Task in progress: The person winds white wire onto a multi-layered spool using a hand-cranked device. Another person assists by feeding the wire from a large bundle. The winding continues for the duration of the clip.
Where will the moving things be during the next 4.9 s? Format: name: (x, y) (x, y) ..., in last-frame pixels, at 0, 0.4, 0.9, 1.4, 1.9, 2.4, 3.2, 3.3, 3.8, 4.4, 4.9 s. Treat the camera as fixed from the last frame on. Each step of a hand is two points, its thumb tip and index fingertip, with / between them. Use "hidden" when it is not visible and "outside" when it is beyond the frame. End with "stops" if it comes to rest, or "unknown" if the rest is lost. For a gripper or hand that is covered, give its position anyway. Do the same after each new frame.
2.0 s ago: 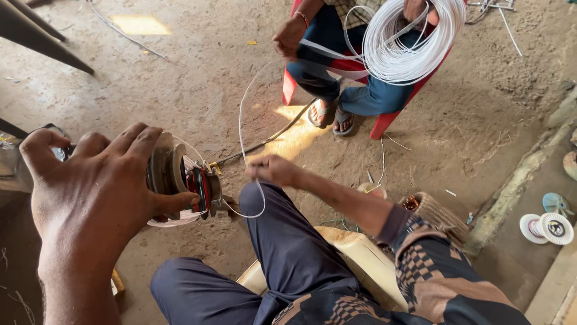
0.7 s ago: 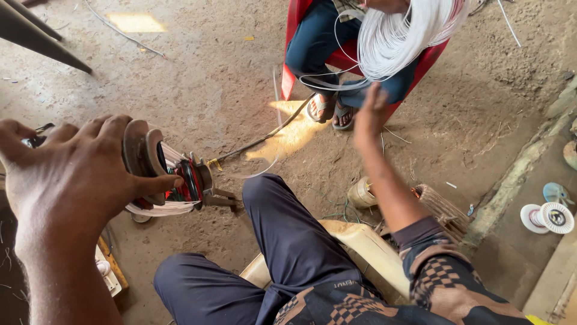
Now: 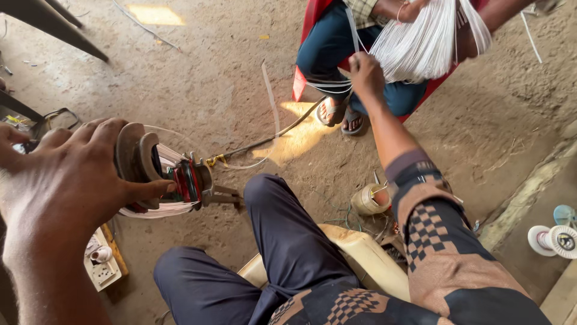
white wire: (355, 54) (307, 119) (291, 134) (308, 130) (379, 124) (387, 144) (287, 175) (309, 148) (313, 113) (312, 122) (252, 133)
multi-layered winding spool: (158, 173) (147, 176) (140, 184) (141, 180) (157, 167) (173, 154) (170, 158) (166, 157) (162, 174) (157, 177) (127, 184)
small black cloth pad: hidden hidden hidden hidden hidden (394, 140) (297, 164) (307, 156) (186, 102) (186, 127) hidden
left hand: (166, 195)/(107, 130) (156, 196)/(99, 129) (153, 202)/(93, 134) (157, 199)/(100, 135) (169, 182)/(134, 133) (186, 170)/(141, 104) (183, 170)/(131, 110) (180, 170)/(131, 119) (186, 168)/(123, 111) (188, 168)/(116, 134) (149, 150)/(81, 111)
right hand: (351, 61)/(354, 62) (304, 127)/(308, 129) (285, 141)/(290, 143) (300, 133)/(301, 132) (370, 117)/(368, 119) (383, 131)/(388, 133) (290, 168)/(288, 157) (300, 160)/(298, 143) (185, 104)/(190, 95) (186, 131)/(177, 120) (220, 144)/(208, 149)

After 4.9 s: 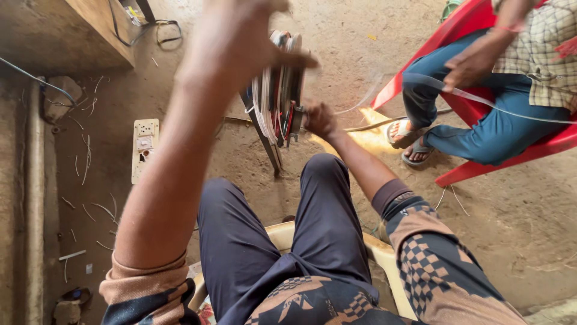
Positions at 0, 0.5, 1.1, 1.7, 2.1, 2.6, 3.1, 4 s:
white wire: (352, 108) (370, 165) (381, 182) (421, 142) (342, 164) (320, 167) (315, 159) (311, 112)
multi-layered winding spool: (278, 90) (283, 94) (284, 59) (279, 70) (291, 75) (298, 97) (273, 107) (263, 94)
small black cloth pad: hidden hidden hidden hidden (302, 136) (299, 145) (292, 136) (327, 115)
left hand: (317, 69)/(281, 9) (257, 15)/(260, 16) outside outside outside (292, 22)/outside (332, 38)/(291, 14) (307, 28)/(254, 30)
right hand: (308, 107)/(298, 105) (302, 142)/(302, 136) (350, 132)/(328, 125) (297, 120)/(289, 116) (299, 139)/(297, 139) (303, 145)/(301, 145) (296, 136)/(295, 134) (320, 111)/(331, 114)

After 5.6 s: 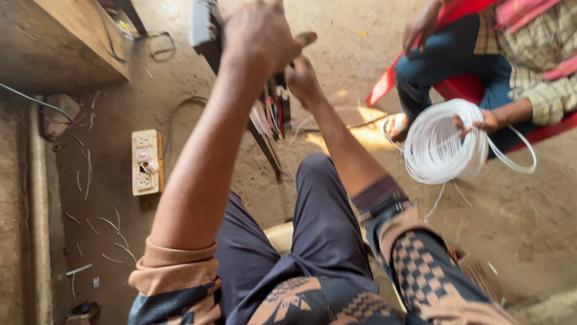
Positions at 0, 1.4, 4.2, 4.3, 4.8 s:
white wire: (307, 122) (326, 94) (278, 156) (282, 153) (293, 84)
multi-layered winding spool: (270, 99) (255, 103) (269, 62) (267, 61) (262, 92)
small black cloth pad: hidden hidden (281, 178) (292, 176) (286, 186)
left hand: (315, 37)/(268, 3) (303, 22)/(259, 7) (238, 0)/(232, 11) (237, 4)/(231, 13) (239, 36)/(235, 31)
right hand: (283, 59)/(279, 50) (315, 21)/(312, 25) (281, 176)/(283, 171) (295, 178)/(302, 180) (306, 79)/(300, 70)

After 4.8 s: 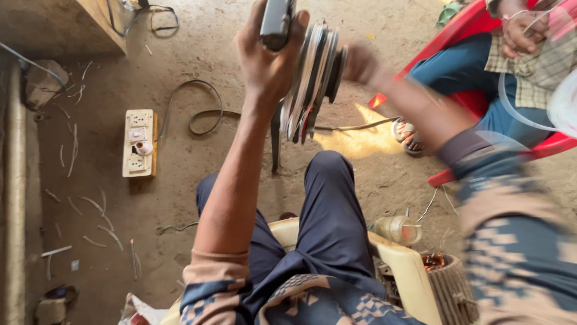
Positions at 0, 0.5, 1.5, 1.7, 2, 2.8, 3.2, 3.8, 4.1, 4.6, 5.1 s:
white wire: (316, 77) (296, 165) (302, 156) (327, 156) (325, 71) (341, 77) (366, 100) (314, 63) (363, 78) (317, 161) (332, 82)
multi-layered winding spool: (311, 79) (299, 61) (319, 60) (321, 67) (329, 77) (335, 83) (335, 85) (317, 69) (317, 75) (315, 77) (343, 91)
small black cloth pad: (308, 180) (299, 189) (305, 179) (310, 164) (318, 138) (354, 28) hidden hidden hidden (319, 179) hidden
left hand: (301, 15)/(293, 10) outside outside outside (322, 18)/(311, 11) (328, 21)/(312, 7) (328, 26)/(313, 19) (300, 7)/(292, 4) (300, 16)/(291, 15) (294, 7)/outside (336, 42)/(313, 20)
right hand: (330, 73)/(324, 64) (304, 192)/(311, 193) (313, 183)/(311, 183) (358, 184)/(359, 182) (341, 45)/(343, 49) (383, 41)/(369, 42) (320, 114)/(312, 104) (357, 33)/(358, 34) (324, 93)/(312, 83) (328, 184)/(332, 179) (358, 56)/(354, 51)

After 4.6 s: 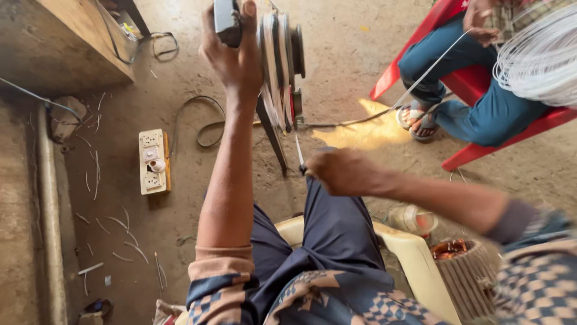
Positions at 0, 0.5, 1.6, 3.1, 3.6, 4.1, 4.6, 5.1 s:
white wire: (299, 152) (311, 74) (291, 69) (300, 58) (361, 114) (296, 67) (356, 107) (401, 96)
multi-layered winding spool: (279, 70) (300, 79) (274, 69) (293, 70) (289, 73) (289, 72) (296, 73) (312, 65)
left hand: (242, 7)/(232, 2) (279, 33)/(260, 16) (244, 20)/(238, 19) (267, 14)/(254, 1) (263, 17)/(253, 13) (262, 19)/(249, 9) (276, 30)/(257, 13) (288, 10)/outside
right hand: (313, 172)/(317, 167) (332, 45)/(327, 40) (303, 107)/(295, 95) (343, 59)/(337, 60) (307, 127)/(300, 126) (333, 81)/(323, 82) (308, 114)/(303, 113) (318, 132)/(316, 128)

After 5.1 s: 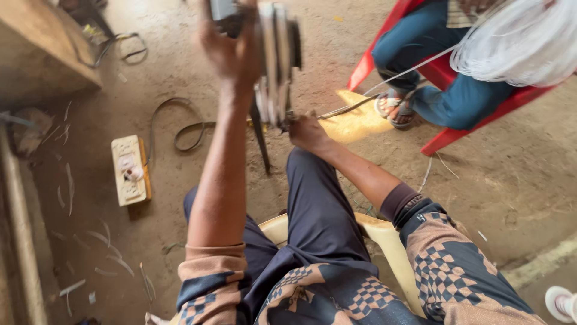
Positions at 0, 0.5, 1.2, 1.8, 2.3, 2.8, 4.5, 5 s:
white wire: (374, 88) (275, 135) (268, 63) (267, 170) (271, 77) (304, 76) (262, 69) (246, 160)
multi-layered winding spool: (275, 63) (257, 44) (250, 78) (234, 72) (250, 84) (262, 77) (226, 74) (219, 78)
left hand: (243, 8)/outside outside (215, 28)/(198, 12) (186, 12)/(179, 12) (217, 35)/(205, 24) (244, 37)/(221, 18) (181, 26)/(179, 24) (169, 25)/(167, 23)
right hand: (296, 130)/(293, 126) (288, 159)/(288, 155) (277, 10)/(279, 15) (288, 193)/(288, 195) (266, 54)/(269, 41) (279, 21)/(279, 19) (274, 104)/(262, 94) (290, 174)/(286, 162)

